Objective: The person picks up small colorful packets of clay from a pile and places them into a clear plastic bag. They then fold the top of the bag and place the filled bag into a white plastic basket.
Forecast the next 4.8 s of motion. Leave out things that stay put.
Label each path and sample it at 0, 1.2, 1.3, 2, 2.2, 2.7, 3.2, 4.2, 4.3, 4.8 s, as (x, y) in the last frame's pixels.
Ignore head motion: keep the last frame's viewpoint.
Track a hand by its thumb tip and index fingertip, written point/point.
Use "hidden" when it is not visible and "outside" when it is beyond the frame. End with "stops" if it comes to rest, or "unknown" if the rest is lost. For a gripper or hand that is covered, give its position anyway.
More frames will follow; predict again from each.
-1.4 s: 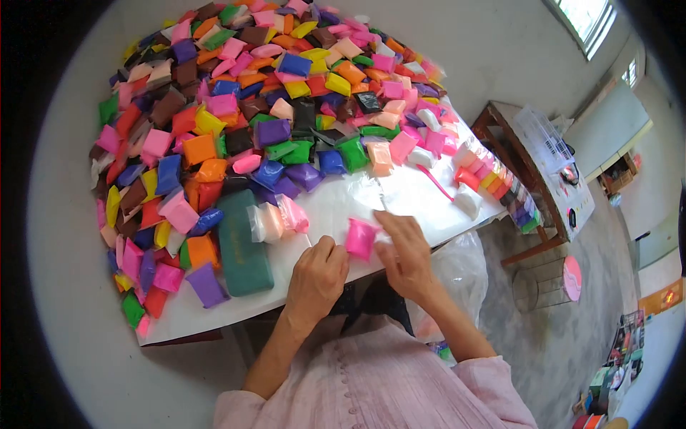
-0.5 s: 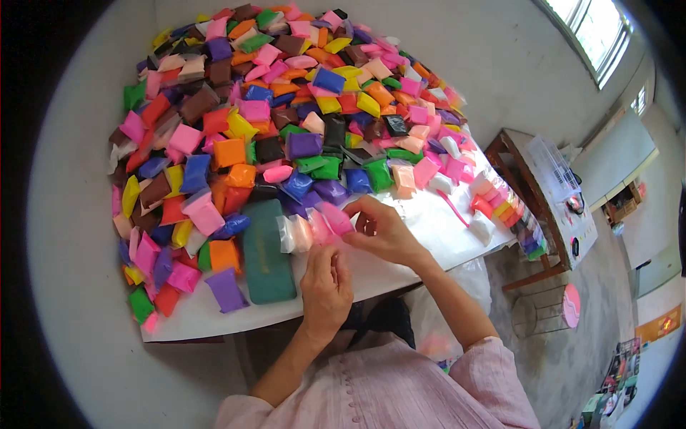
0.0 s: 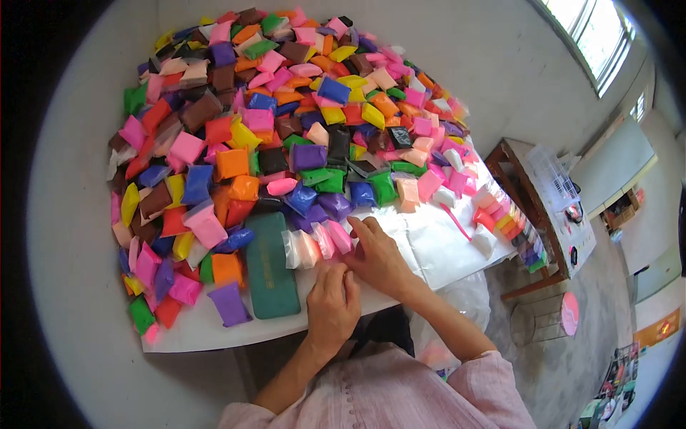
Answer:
yellow clay packet: (373, 116) (385, 174) (393, 214) (391, 271) (391, 273) (394, 272) (382, 229) (350, 231) stops
left hand: (349, 276)/(347, 270) (362, 279)/(356, 267) (368, 279)/(359, 265) (376, 289)/(374, 284) (377, 292)/(374, 293) (373, 301)/(377, 290) (374, 288)/(373, 279) (370, 287)/(369, 284) stops
right hand: (346, 257)/(349, 220) (396, 184)/(394, 165) (400, 227)/(397, 207) (394, 292)/(404, 288) (401, 291)/(408, 290) (392, 284)/(410, 264) (382, 248)/(385, 214) (359, 251)/(358, 219) (362, 249)/(363, 220) (406, 235)/(405, 221)

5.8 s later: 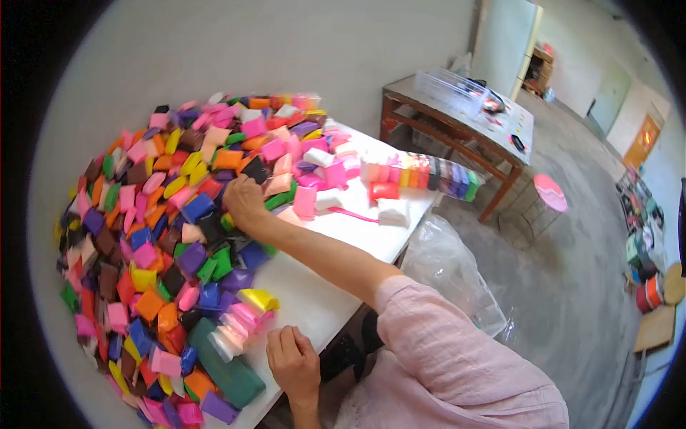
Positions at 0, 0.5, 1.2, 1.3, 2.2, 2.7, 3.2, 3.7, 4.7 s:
orange clay packet: (227, 159) (227, 159) (227, 159) (227, 159) (227, 159) (261, 242) (306, 304) (291, 311) (263, 285)
left hand: (296, 332)/(293, 333) (297, 334)/(294, 334) (297, 333)/(295, 335) (297, 334)/(295, 337) (298, 333)/(295, 338) (304, 333)/(284, 324) (320, 330)/(306, 324) (304, 333)/(301, 335) (310, 329)/(307, 329)
right hand: (235, 193)/(238, 185) (233, 201)/(233, 194) (247, 209)/(242, 197) (248, 209)/(239, 199) (237, 174)/(235, 160) (258, 250)/(264, 222) (330, 318)/(331, 301) (357, 279)/(363, 277) (276, 289)/(252, 272)

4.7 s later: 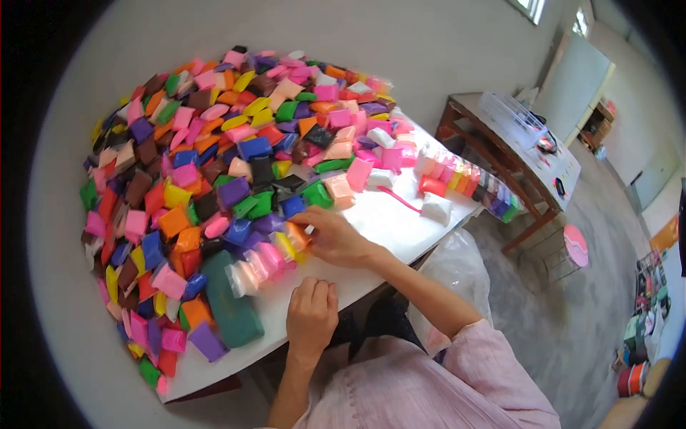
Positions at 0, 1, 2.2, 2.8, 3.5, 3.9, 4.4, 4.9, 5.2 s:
red clay packet: (271, 134) (271, 134) (297, 145) (350, 255) (345, 256) (346, 261) stops
left hand: (331, 290)/(328, 289) (339, 277)/(330, 279) (335, 278)/(328, 272) (337, 281)/(329, 257) (341, 278)/(335, 278) (337, 284)/(336, 284) (340, 286)/(336, 286) (336, 286)/(334, 281) (330, 286)/(330, 279)
right hand: (309, 243)/(291, 220) (353, 221)/(339, 198) (310, 152)/(297, 137) (370, 236)/(349, 224) (361, 276)/(367, 266) (366, 279)/(373, 278) (364, 280)/(370, 276) (361, 284)/(363, 274) (354, 291)/(338, 263)

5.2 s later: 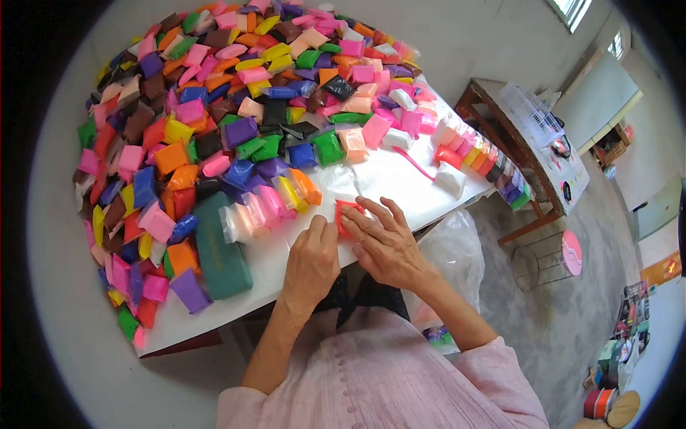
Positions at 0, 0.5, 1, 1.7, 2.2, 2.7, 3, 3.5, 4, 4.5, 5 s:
red clay packet: (348, 218) (346, 218) (349, 219) (344, 210) (324, 173) (313, 176) stops
left hand: (331, 242)/(333, 234) (328, 240)/(331, 234) (329, 245)/(331, 237) (328, 238)/(328, 231) (328, 231)/(325, 226) (333, 234)/(331, 232) (333, 234)/(334, 231) (348, 250)/(344, 243) (370, 222)/(366, 220) (372, 215)/(368, 210) (374, 219)/(369, 214)
right hand: (356, 251)/(344, 217) (352, 250)/(343, 212) (352, 214)/(372, 201) (347, 225)/(351, 192) (332, 194)/(325, 159) (325, 196)/(314, 159) (324, 197)/(319, 160) (325, 200)/(322, 161) (341, 199)/(336, 153) (349, 182)/(347, 155) (356, 125)/(355, 113)

